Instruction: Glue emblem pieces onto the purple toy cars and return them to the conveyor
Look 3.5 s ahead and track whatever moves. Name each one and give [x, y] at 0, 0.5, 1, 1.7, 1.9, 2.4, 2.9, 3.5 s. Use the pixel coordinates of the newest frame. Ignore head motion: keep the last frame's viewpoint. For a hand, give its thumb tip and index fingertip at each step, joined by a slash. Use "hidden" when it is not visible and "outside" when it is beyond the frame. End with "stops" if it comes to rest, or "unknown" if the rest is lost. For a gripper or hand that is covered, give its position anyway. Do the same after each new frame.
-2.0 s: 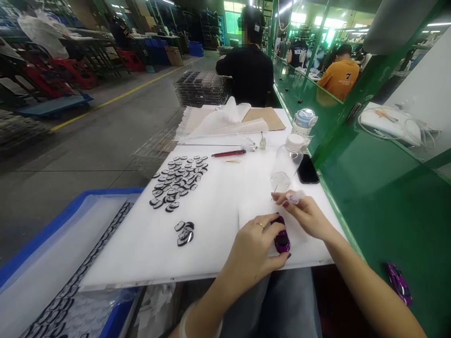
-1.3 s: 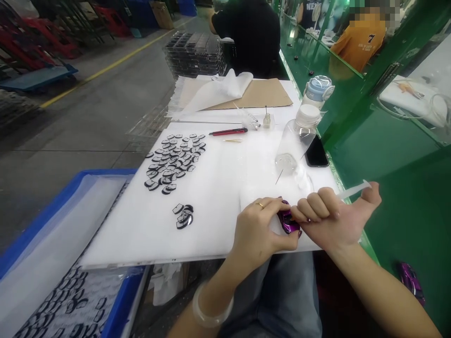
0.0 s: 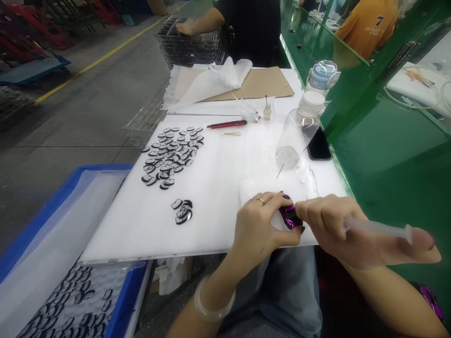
clear glue syringe: [356, 225] [316, 207] [286, 194] stops
wooden toothpick: hidden hidden hidden [279, 173] [314, 194] [297, 215] [295, 213] [302, 206]
left hand: [294, 224]/[293, 206] [296, 228]/[293, 206] [295, 230]/[292, 207] [300, 230]/[292, 208] [303, 227]/[292, 206] [299, 221]/[292, 204] [299, 221]/[290, 203] [304, 225]/[290, 203]

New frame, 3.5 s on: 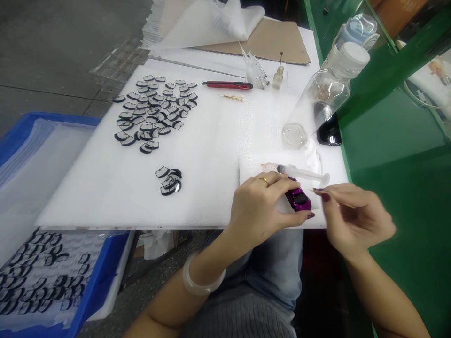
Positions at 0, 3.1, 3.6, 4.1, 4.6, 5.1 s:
small white wiping cloth: [310, 158] hidden hidden [435, 67] [387, 143] [284, 201]
small black emblem piece: hidden [211, 193] [210, 192] [203, 212] [273, 202] [279, 209]
left hand: [309, 210]/[297, 186] [220, 203]/[214, 192] [223, 199]/[215, 190] [207, 215]/[215, 202] [278, 199]/[290, 193] [289, 207]/[294, 202]

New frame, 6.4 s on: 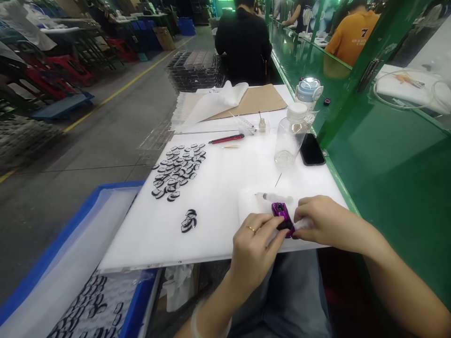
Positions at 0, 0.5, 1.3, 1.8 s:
small white wiping cloth: [303, 224] [306, 218] [299, 216] [314, 188]
left hand: [282, 226]/[284, 218] [292, 229]/[287, 217] [283, 231]/[283, 213] [278, 218]/[284, 209]
right hand: [295, 231]/[297, 229] [299, 220]/[300, 227] [285, 218]/[303, 229] [313, 191]/[311, 192]

